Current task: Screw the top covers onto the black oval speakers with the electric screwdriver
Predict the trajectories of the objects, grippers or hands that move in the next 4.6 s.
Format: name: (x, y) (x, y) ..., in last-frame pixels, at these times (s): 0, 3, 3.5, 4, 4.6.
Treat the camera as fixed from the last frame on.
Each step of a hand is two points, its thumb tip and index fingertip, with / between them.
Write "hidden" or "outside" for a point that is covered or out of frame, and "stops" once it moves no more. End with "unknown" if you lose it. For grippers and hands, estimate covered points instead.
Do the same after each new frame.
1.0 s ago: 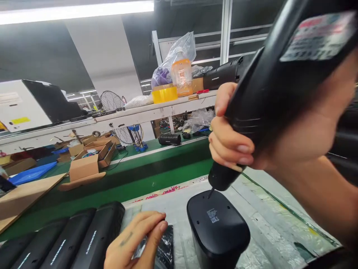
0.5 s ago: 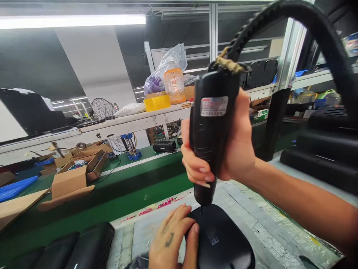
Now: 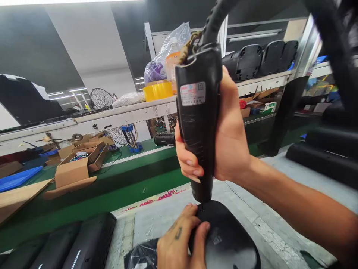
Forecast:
black electric screwdriver: (199, 120) hidden hidden hidden (185, 126)
left hand: (199, 221)/(203, 224) (185, 253)/(190, 265) (187, 262)/(186, 263) (167, 250)/(174, 237) (179, 252)/(180, 267)

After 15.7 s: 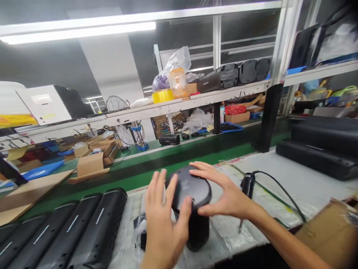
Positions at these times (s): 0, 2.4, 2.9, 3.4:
black electric screwdriver: (247, 192) hidden hidden (239, 96)
black oval speaker with top cover: (190, 203) (187, 195) stops
left hand: (184, 199)/(179, 179) (149, 239)/(154, 234) (147, 210)/(149, 213) (176, 186)/(173, 197)

